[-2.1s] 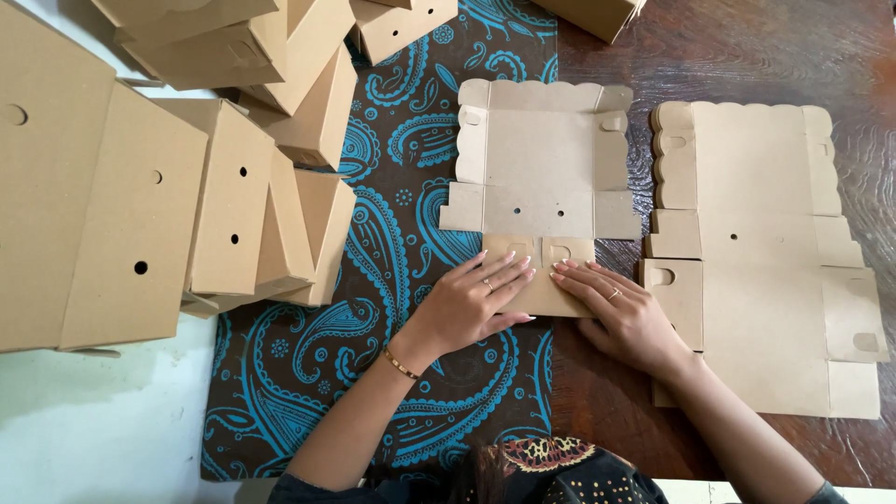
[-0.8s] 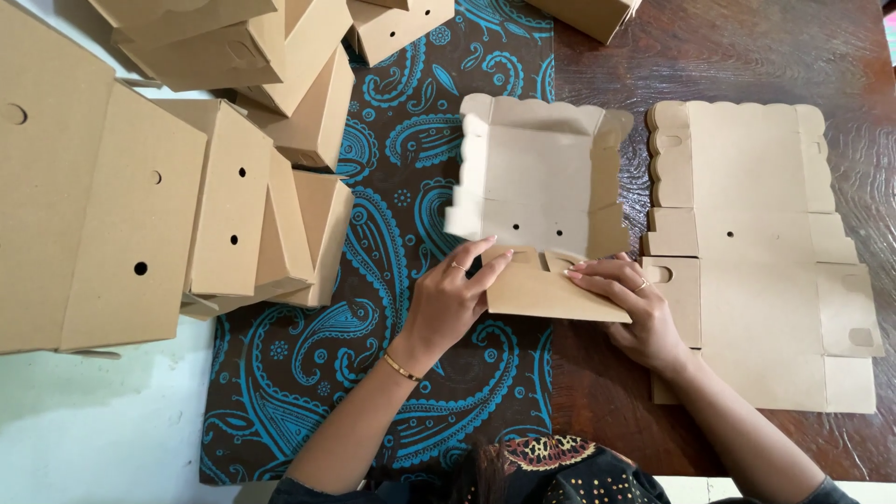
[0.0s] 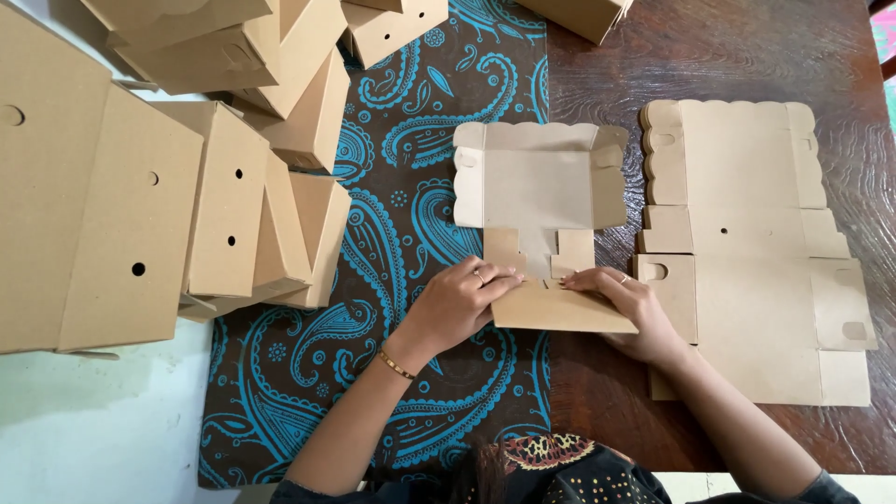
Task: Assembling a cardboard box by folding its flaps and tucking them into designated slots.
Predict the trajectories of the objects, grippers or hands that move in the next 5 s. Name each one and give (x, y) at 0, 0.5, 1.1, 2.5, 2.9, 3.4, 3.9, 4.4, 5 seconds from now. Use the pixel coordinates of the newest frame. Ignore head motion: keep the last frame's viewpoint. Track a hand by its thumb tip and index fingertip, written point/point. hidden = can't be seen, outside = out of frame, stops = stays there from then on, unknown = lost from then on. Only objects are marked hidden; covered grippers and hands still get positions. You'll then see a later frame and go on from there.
brown cardboard box with scalloped flaps: (539, 231) (535, 233) (539, 236) (537, 240) (537, 239) (539, 239) (542, 249) stops
left hand: (499, 302)/(513, 284) (514, 298)/(481, 305) (515, 292)/(484, 271) (520, 326)/(500, 224) (522, 328)/(499, 224) (516, 315)/(515, 226) (515, 325)/(512, 228) (518, 338)/(501, 231) (524, 328)/(503, 251)
right hand: (575, 329)/(570, 290) (605, 280)/(606, 283) (603, 275)/(605, 273) (558, 321)/(576, 237) (558, 327)/(576, 238) (565, 322)/(607, 230) (577, 312)/(592, 253) (554, 330)/(569, 245) (573, 298)/(565, 270)

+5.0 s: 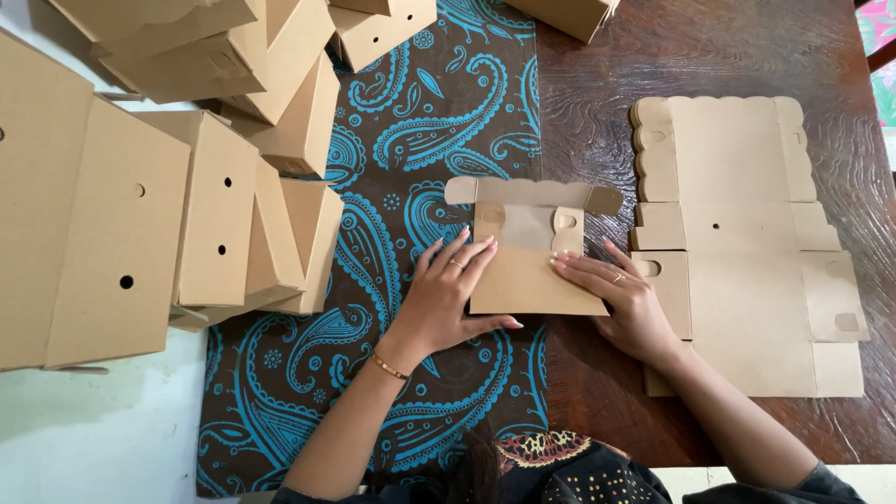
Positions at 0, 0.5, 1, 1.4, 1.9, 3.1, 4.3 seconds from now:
brown cardboard box with scalloped flaps: (532, 252) (532, 269) (535, 278) (538, 277) (541, 279) (531, 185) (519, 189)
left hand: (518, 328)/(495, 252) (523, 328)/(478, 249) (532, 347)/(504, 232) (506, 329)/(509, 261) (493, 310)/(507, 261) (500, 219)/(465, 179) (491, 246)/(490, 172)
right hand: (566, 297)/(557, 270) (572, 329)/(563, 299) (578, 343)/(565, 311) (592, 327)/(569, 302) (600, 334)/(572, 257) (541, 217)/(570, 198) (548, 245)/(550, 161)

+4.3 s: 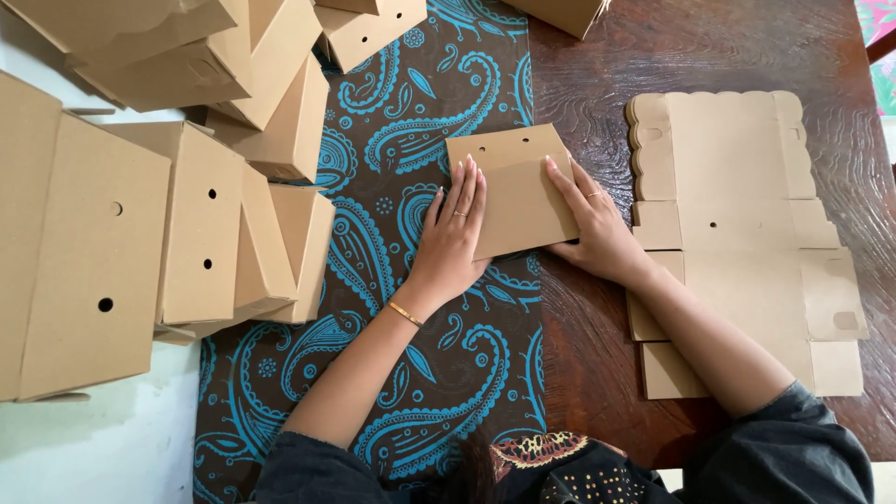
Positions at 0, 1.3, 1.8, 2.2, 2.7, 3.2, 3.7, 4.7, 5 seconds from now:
brown cardboard box with scalloped flaps: (514, 192) (513, 190) (512, 189) (507, 192) (510, 195) (512, 199) (523, 235) (528, 210) (528, 221)
left hand: (486, 249)/(483, 176) (486, 250)/(494, 178) (477, 245)/(505, 185) (493, 228)/(517, 207) (494, 227)/(515, 209) (499, 233)/(512, 223) (510, 254)/(488, 218) (504, 226)/(465, 159) (497, 225)/(463, 163)
right hand: (543, 248)/(544, 163) (549, 246)/(542, 164) (551, 238)/(538, 171) (555, 219)/(537, 203) (560, 220)/(537, 208) (544, 229)/(546, 213) (574, 220)/(578, 223) (576, 195)/(584, 162) (574, 192)/(592, 150)

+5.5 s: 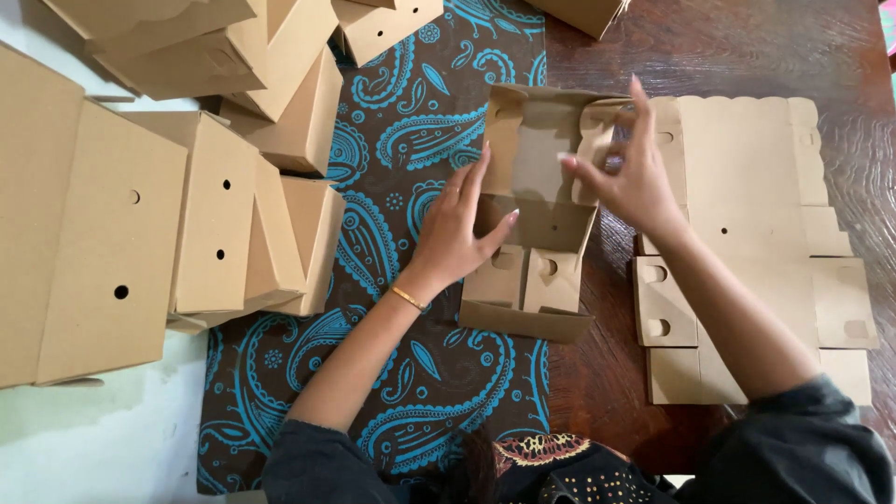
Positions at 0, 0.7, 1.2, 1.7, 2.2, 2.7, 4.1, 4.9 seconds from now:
brown cardboard box with scalloped flaps: (536, 213) (530, 206) (529, 200) (527, 193) (538, 193) (544, 199) (553, 215) (551, 207)
left hand: (514, 216)/(487, 149) (574, 107)/(543, 94) (561, 82)/(543, 96) (548, 72)/(529, 93) (550, 82)/(558, 64) (558, 96)/(567, 73) (576, 105)/(581, 62) (566, 95)/(573, 53)
right hand: (562, 163)/(631, 81) (575, 133)/(583, 61) (564, 168)/(586, 45) (599, 129)/(596, 104) (611, 97)/(622, 93) (601, 93)/(607, 95) (598, 70)/(615, 95) (604, 75)/(609, 80)

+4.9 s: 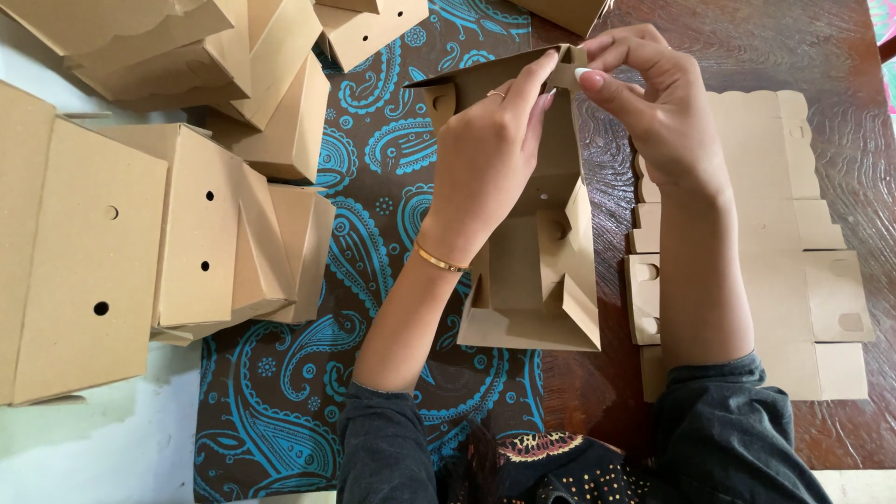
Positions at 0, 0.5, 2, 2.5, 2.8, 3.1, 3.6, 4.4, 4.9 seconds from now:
brown cardboard box with scalloped flaps: (535, 210) (536, 210) (562, 182) (555, 182) (546, 179) (547, 184) (567, 188) (567, 194) (559, 194)
left hand: (546, 98)/(551, 55) (554, 102)/(552, 57) (506, 71)/(473, 16) (523, 109)/(464, 23) (500, 117)/(451, 17) (522, 126)/(472, 13) (535, 138)/(522, 39) (537, 82)/(516, 102) (539, 70)/(527, 84)
right hand: (582, 77)/(588, 81) (578, 74)/(584, 80) (665, 26)/(638, 18) (631, 43)/(602, 36) (619, 47)/(637, 25) (541, 118)/(548, 80) (572, 70)/(571, 75) (585, 64)/(585, 51) (560, 85)/(563, 51)

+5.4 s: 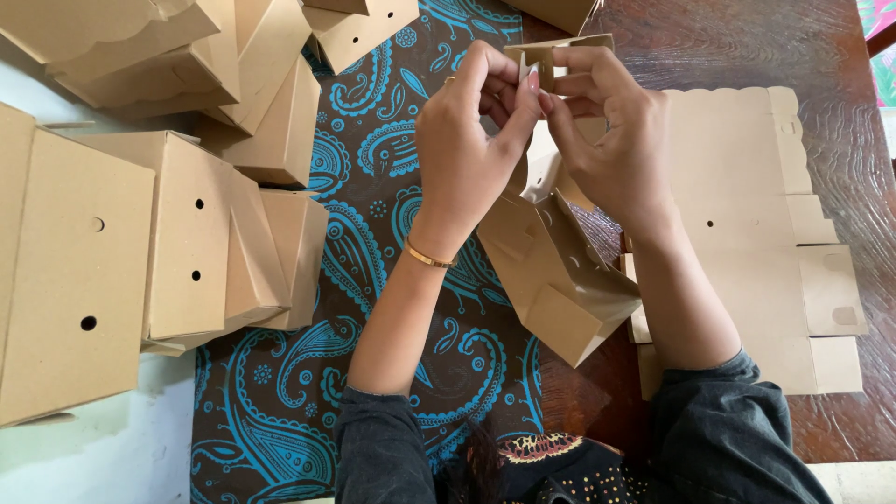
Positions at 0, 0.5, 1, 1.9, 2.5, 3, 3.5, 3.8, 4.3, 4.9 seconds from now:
brown cardboard box with scalloped flaps: (549, 200) (555, 193) (565, 189) (561, 195) (554, 180) stops
left hand: (535, 76)/(515, 97) (542, 75)/(519, 92) (535, 72)/(537, 61) (552, 84)/(534, 44) (556, 96)/(542, 60) (568, 159)/(539, 115) (552, 181)/(525, 132) (553, 184)/(527, 133) stops
right hand: (542, 94)/(547, 62) (548, 100)/(551, 61) (554, 91)/(572, 55) (556, 123)/(547, 66) (553, 125)/(550, 66) (571, 156)/(590, 75) (622, 116)/(663, 64) (621, 117)/(661, 68) (618, 118)/(657, 66) (618, 117)/(652, 68)

